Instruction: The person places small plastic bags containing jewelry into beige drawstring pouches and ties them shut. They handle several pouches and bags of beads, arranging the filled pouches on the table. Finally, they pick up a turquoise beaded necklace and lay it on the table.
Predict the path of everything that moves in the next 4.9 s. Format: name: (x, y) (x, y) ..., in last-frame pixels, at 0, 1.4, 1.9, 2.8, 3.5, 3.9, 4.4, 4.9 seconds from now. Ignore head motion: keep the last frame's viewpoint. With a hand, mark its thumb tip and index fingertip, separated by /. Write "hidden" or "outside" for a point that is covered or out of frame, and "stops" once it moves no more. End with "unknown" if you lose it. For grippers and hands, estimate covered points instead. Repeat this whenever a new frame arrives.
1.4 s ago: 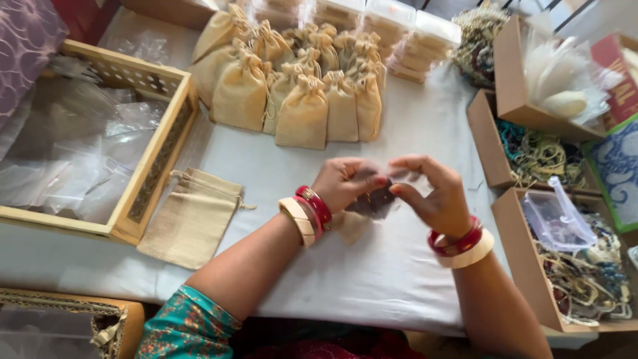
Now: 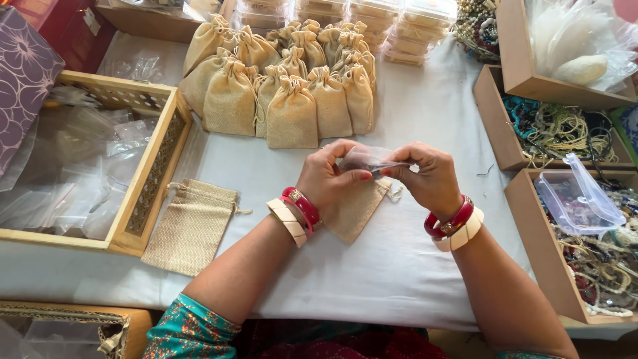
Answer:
small plastic bag of dark beads: (373, 163) (362, 162) (367, 172) (367, 150) (373, 153) (405, 142) (397, 147) (394, 177)
beige drawstring pouch: (357, 209) (357, 209) (357, 209) (357, 209) (357, 209) (357, 209) (350, 215) (348, 219)
left hand: (369, 173)/(364, 151) (353, 153)/(345, 156) (359, 191)/(356, 159) (360, 167)/(352, 147) (360, 165)/(361, 147) (350, 180)/(364, 168) (352, 174)/(351, 173) (356, 177)/(351, 171)
right hand: (385, 171)/(387, 161) (379, 163)/(377, 166) (384, 158)/(386, 149) (377, 165)/(385, 136) (386, 160)/(370, 140) (415, 141)/(405, 132) (413, 142)/(409, 132) (402, 171)/(400, 163)

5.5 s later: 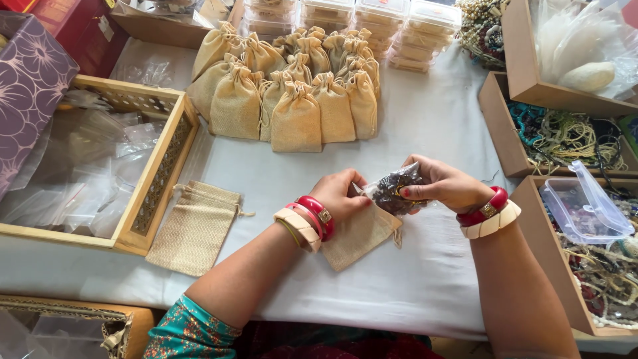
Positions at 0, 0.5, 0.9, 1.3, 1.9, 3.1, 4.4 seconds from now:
small plastic bag of dark beads: (396, 190) (388, 189) (391, 188) (384, 198) (378, 196) (386, 179) (377, 183)
beige drawstring pouch: (359, 231) (355, 233) (352, 227) (343, 215) (356, 206) (337, 183) (319, 170)
left hand: (372, 204)/(362, 187) (364, 199)/(357, 182) (361, 180)/(357, 180) (359, 171)/(356, 173) (361, 179)/(357, 178) (360, 179)/(379, 140) (361, 169)/(368, 135)
right hand: (405, 191)/(399, 180) (399, 186)/(396, 175) (401, 198)/(399, 179) (388, 210)/(373, 178) (379, 207)/(378, 192) (385, 173)/(390, 165) (377, 188)/(380, 186)

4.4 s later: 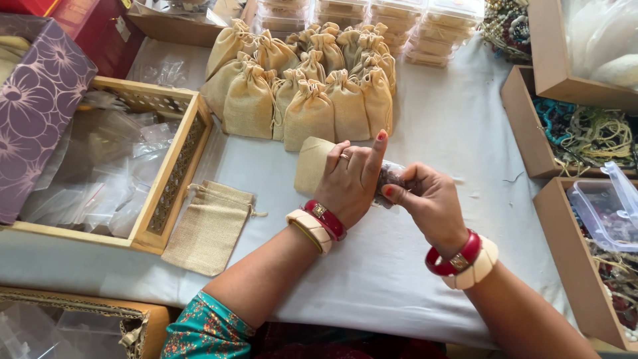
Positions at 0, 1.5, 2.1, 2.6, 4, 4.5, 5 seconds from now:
small plastic bag of dark beads: (389, 183) (376, 195) (382, 199) (376, 203) (369, 205) (370, 205) (376, 199)
beige drawstring pouch: (329, 170) (365, 163) (364, 164) (363, 166) (363, 164) (356, 163) (340, 177)
left hand: (372, 169)/(379, 134) (370, 185)/(365, 183) (369, 197)/(367, 186) (358, 200)/(357, 188) (365, 194)/(365, 188) (360, 199)/(360, 195) (370, 226)/(382, 176)
right hand: (388, 188)/(392, 186) (393, 193)/(388, 188) (390, 200)/(400, 183) (389, 207)/(391, 188) (389, 201)/(392, 195) (378, 215)/(384, 195) (391, 206)/(378, 168)

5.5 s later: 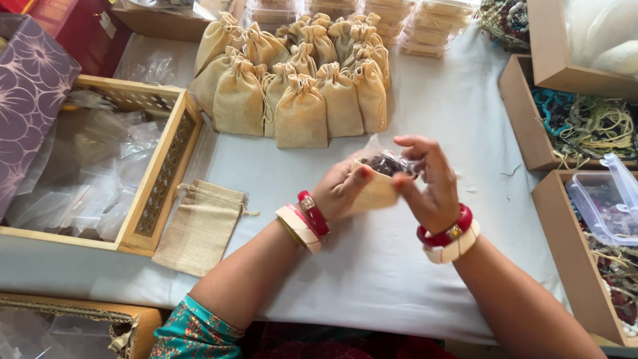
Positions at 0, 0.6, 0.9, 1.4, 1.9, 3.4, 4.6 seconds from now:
small plastic bag of dark beads: (385, 163) (392, 190) (392, 183) (379, 183) hidden hidden hidden
beige drawstring pouch: (373, 189) (384, 220) (376, 207) (375, 199) (385, 191) (376, 203) (381, 162)
left hand: (374, 174)/(387, 152) (396, 227)/(409, 182) (391, 215)/(392, 152) (396, 211)/(383, 140) (392, 213)/(384, 145) (383, 184)/(396, 167) (330, 128)/(323, 150)
right hand: (395, 167)/(398, 141) (376, 210)/(377, 177) (368, 207)/(389, 182) (368, 205)/(378, 186) (389, 189)/(400, 180) (403, 191)/(414, 187) (456, 155)/(448, 159)

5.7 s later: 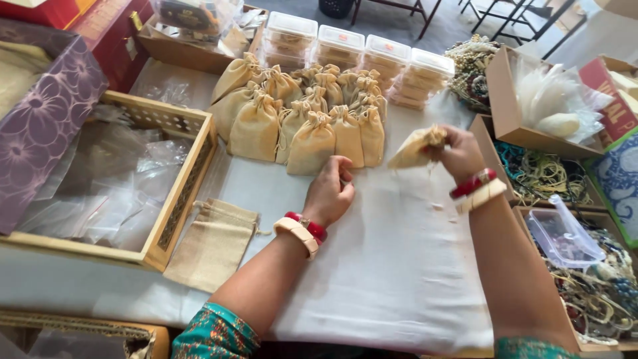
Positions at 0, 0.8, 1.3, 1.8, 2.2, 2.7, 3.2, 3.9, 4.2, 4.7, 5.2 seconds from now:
beige drawstring pouch: (416, 149) (400, 114) stops
clear plastic box with hinged lid: (563, 235) (563, 235) (563, 235) (563, 235) (563, 235) (584, 221) (582, 159) (248, 185) (255, 163) stops
turquoise beaded necklace: (510, 159) (510, 159) (510, 159) (510, 159) (510, 159) (510, 159) (510, 159) (510, 159) (510, 159) (510, 159) (535, 136)
left hand: (351, 184)/(349, 164) (356, 184)/(350, 171) (364, 175)/(357, 171) (360, 173)/(357, 174) (358, 172)/(353, 170) (377, 175)/(372, 173) (382, 188)/(377, 186) (318, 174)/(319, 167) (332, 185)/(336, 173) (349, 162)/(346, 161) (354, 168)/(351, 166)
right hand: (424, 147)/(422, 135) (401, 169)/(418, 148) (350, 339)/(318, 283) (281, 240)/(263, 232) (372, 204)/(373, 195) (562, 242)/(587, 213) (575, 169)/(602, 161) (264, 197)/(268, 169) (279, 181)/(270, 162) (530, 132)/(528, 128) (537, 148)/(539, 149)

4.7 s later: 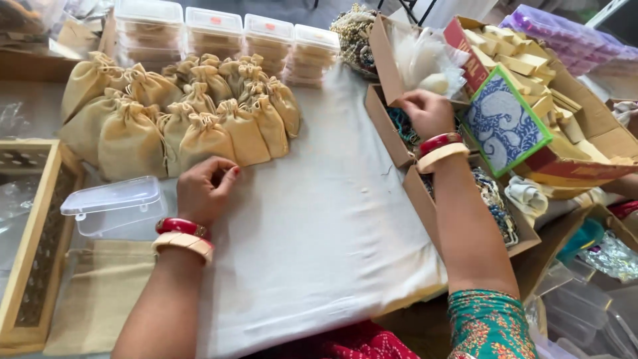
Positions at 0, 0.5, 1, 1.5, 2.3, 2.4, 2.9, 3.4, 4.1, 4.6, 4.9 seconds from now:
turquoise beaded necklace: (402, 122) (402, 111) (423, 101) (285, 228) (319, 206) (314, 202) (270, 192) (314, 220) (306, 203) (299, 198) (296, 195)
left hand: (237, 170)/(233, 168) (243, 175)/(239, 173) (254, 181)/(252, 179) (240, 172)/(252, 183) (277, 198)/(280, 203) (266, 191)/(273, 202) (199, 155)/(221, 157) (223, 191)/(234, 189) (291, 221)/(277, 176) (305, 248)/(308, 205) (307, 248)/(299, 236)
right hand: (403, 102)/(401, 98) (414, 114)/(415, 114) (500, 35)/(494, 46) (319, 135)/(318, 135) (376, 132)/(373, 129) (362, 131)/(361, 128) (301, 169)/(300, 163) (386, 187)/(375, 181) (338, 188)/(328, 188) (345, 201)/(335, 199) (343, 193)/(339, 185)

